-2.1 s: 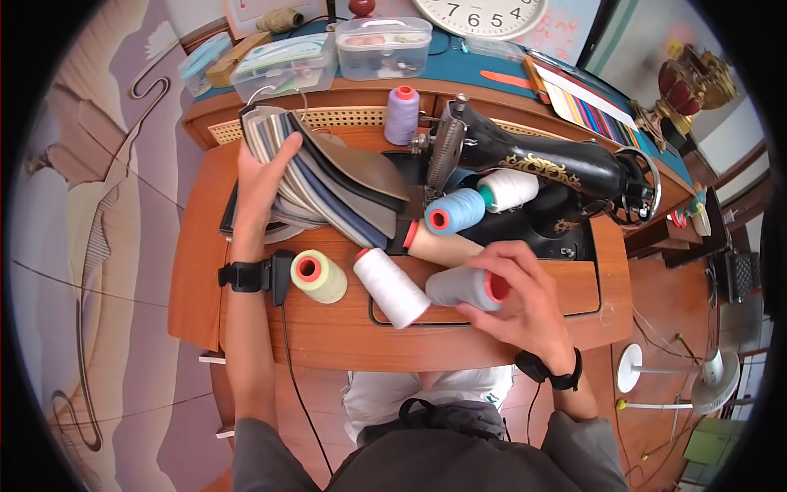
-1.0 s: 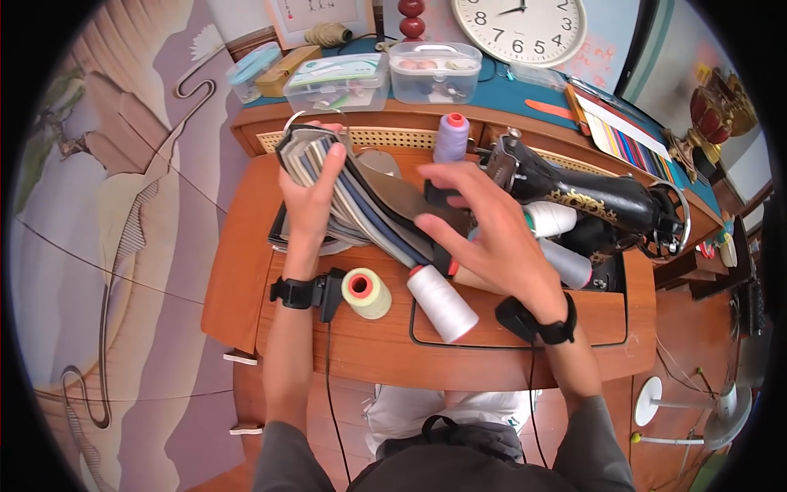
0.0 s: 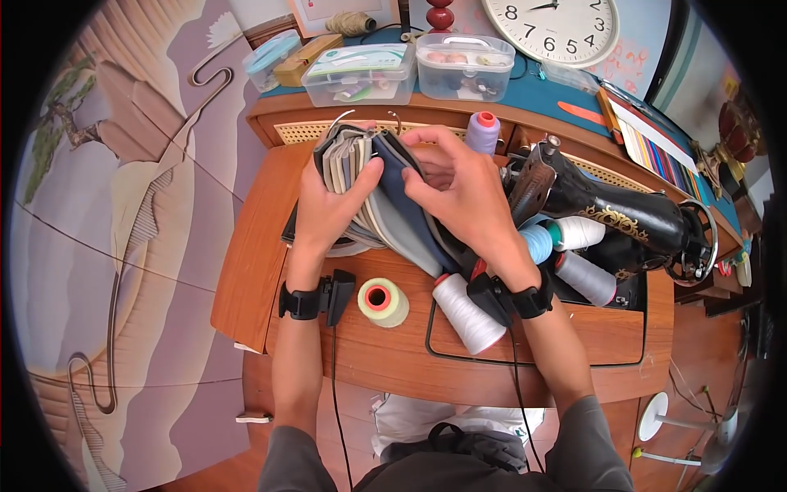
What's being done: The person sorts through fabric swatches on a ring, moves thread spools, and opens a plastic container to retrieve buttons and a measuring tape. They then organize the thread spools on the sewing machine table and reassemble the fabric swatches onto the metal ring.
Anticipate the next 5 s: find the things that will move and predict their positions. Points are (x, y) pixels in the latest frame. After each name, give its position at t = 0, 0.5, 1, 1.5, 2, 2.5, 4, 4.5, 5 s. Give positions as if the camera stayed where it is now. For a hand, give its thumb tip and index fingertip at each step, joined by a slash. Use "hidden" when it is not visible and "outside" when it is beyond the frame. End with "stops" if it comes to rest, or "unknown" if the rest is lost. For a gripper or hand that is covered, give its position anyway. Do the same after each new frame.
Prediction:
bunch of fabric swatches on a metal ring: (384, 197) (383, 200) (385, 204) (402, 196) (399, 198) (401, 193) (394, 206) (390, 204) (392, 166)
left hand: (379, 163)/(367, 129) (382, 171)/(370, 137) (392, 177)/(373, 133) (389, 183)/(374, 137) (391, 196)/(376, 149) (404, 204)/(388, 154) (390, 201)/(390, 160) (386, 193)/(385, 156) (409, 132)/(401, 94)
right hand: (407, 173)/(409, 143) (408, 162)/(415, 149) (409, 188)/(418, 160) (446, 136)/(454, 128) (420, 169)/(433, 152) (424, 160)/(423, 142) (426, 165)/(405, 144) (417, 169)/(409, 117) (384, 192)/(437, 86)

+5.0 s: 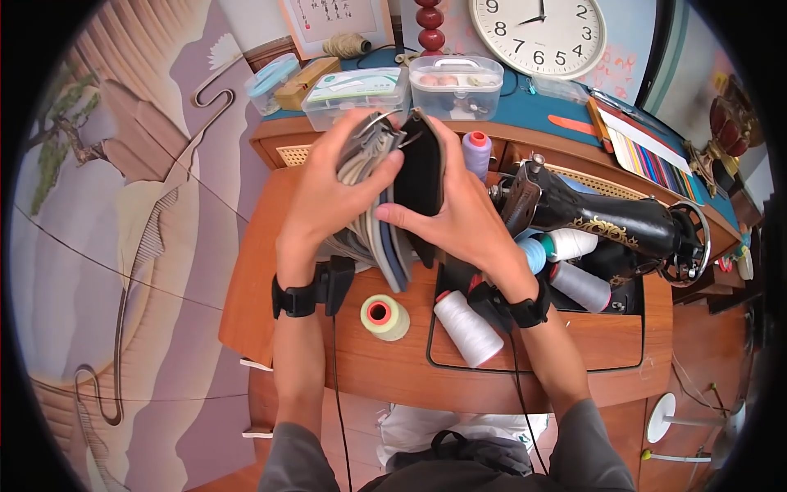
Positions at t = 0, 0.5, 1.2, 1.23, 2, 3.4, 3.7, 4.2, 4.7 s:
bunch of fabric swatches on a metal ring: (387, 191) (403, 191) (404, 171) (404, 172) (407, 193) (400, 197) (400, 205) stops
left hand: (402, 159)/(393, 123) (404, 172)/(380, 103) (335, 147)/(386, 88) (335, 146)/(386, 89) (397, 155)/(393, 124) (405, 151)/(394, 120) (401, 162)/(401, 142) (397, 165)/(397, 144) (403, 178)/(403, 151)
right hand: (381, 215)/(427, 114) (434, 172)/(454, 105) (447, 157)/(471, 89) (446, 157)/(471, 88) (432, 160)/(433, 122) (432, 155)/(429, 133) (446, 143)/(436, 126) (438, 159)/(439, 122) (444, 167)/(446, 161)

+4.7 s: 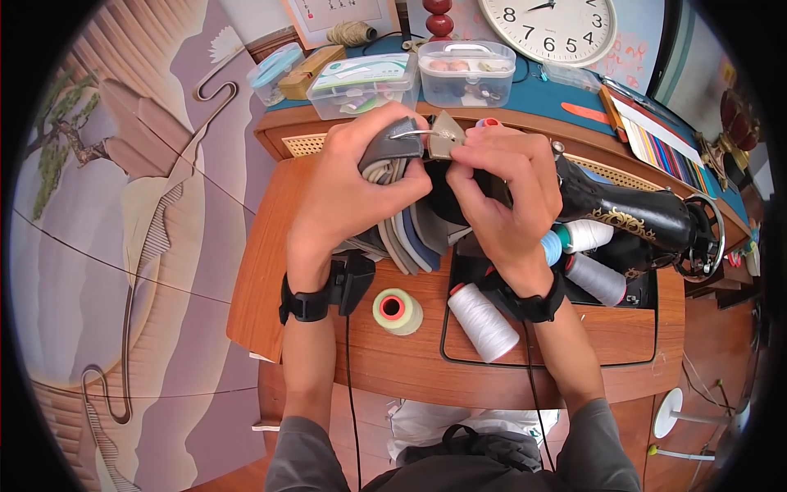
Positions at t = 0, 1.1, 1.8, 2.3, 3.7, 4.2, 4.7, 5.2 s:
left hand: (417, 165)/(417, 137) (439, 162)/(408, 112) (425, 163)/(417, 124) (408, 155)/(403, 121) (410, 166)/(415, 130) (405, 173)/(412, 141) (402, 170)/(412, 141) (406, 164)/(411, 138)
right hand: (461, 154)/(465, 147) (457, 140)/(460, 109) (465, 130)/(473, 105) (456, 148)/(451, 123) (442, 177)/(471, 100) (443, 192)/(459, 122) (449, 184)/(458, 132) (443, 171)/(438, 141)

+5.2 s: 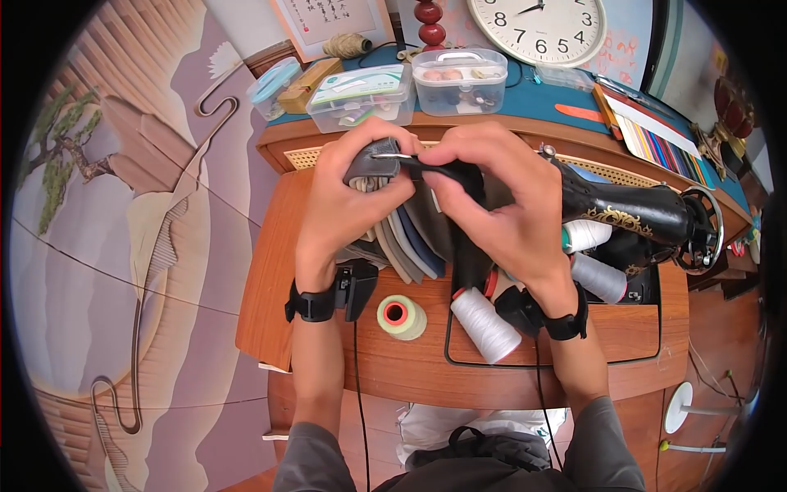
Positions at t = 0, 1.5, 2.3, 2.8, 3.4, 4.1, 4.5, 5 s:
bunch of fabric swatches on a metal ring: (412, 212) (411, 187) (413, 180) (399, 189) (405, 201) (416, 221) (405, 224) (413, 224)
left hand: (404, 176)/(406, 152) (383, 168)/(356, 109) (381, 162)/(380, 90) (373, 181)/(363, 115) (379, 184)/(357, 122) (366, 185)/(364, 166) (346, 169)/(350, 145) (374, 146)/(396, 119)
right hand: (438, 182)/(430, 154) (444, 155)/(450, 116) (436, 170)/(449, 116) (428, 174)/(436, 152) (431, 174)/(447, 162) (446, 150)/(471, 167) (437, 164)/(447, 166) (436, 170)/(446, 165)

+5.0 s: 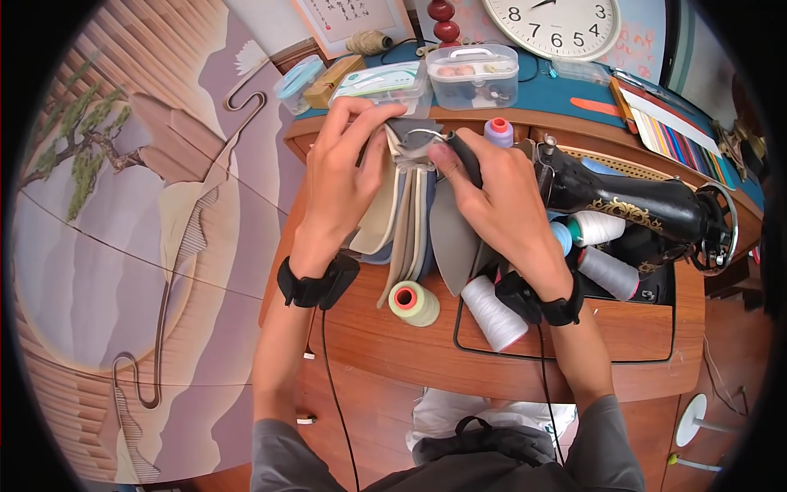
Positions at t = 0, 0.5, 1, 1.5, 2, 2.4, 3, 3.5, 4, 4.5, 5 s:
left hand: (382, 139)/(400, 114) (400, 161)/(406, 137) (370, 151)/(374, 140) (364, 175)/(375, 134) (343, 157)/(381, 139) (377, 141)/(401, 122) (425, 205)/(409, 190) (365, 166)/(388, 141) (389, 194)/(405, 133) (361, 170)/(381, 153) (382, 167)/(403, 148)
right hand: (435, 159)/(447, 155) (427, 162)/(433, 146) (442, 137)/(447, 130) (445, 142)/(447, 126) (452, 165)/(438, 128) (436, 174)/(422, 145) (451, 144)/(453, 130) (436, 168)/(421, 137) (428, 168)/(424, 138) (451, 185)/(410, 147) (439, 194)/(403, 160)

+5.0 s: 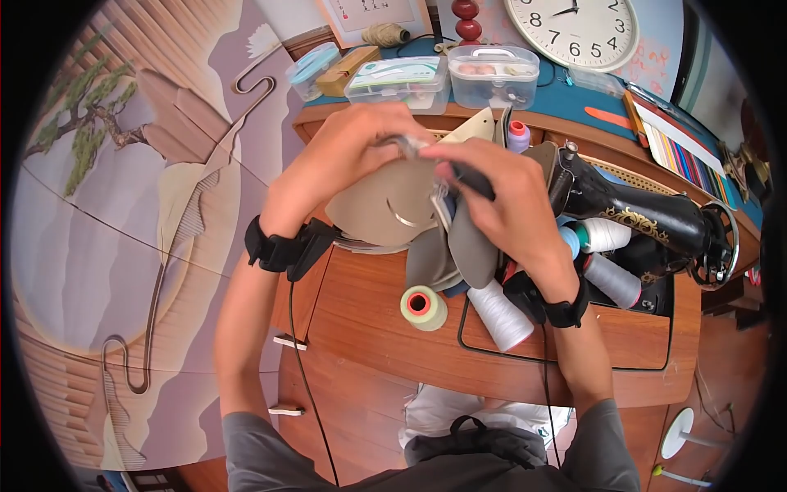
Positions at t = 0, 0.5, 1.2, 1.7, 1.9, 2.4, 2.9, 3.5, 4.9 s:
bunch of fabric swatches on a metal ring: (430, 207) (438, 206) (459, 200) (462, 198) (461, 198) (461, 193) (454, 201) (453, 200) (461, 198)
left hand: (404, 157)/(427, 139) (421, 162)/(409, 135) (461, 188)/(457, 158) (442, 157)/(443, 131) (432, 161)/(438, 131) (438, 156)/(433, 135) (416, 167)/(429, 141) (432, 149)/(426, 126) (429, 209)/(419, 177)
right hand: (462, 189)/(431, 152) (487, 123)/(486, 100) (496, 116)/(499, 92) (515, 116)/(524, 82) (507, 116)/(516, 84) (504, 117)/(510, 87) (486, 134)/(501, 93) (473, 143)/(488, 102) (482, 140)/(486, 129)

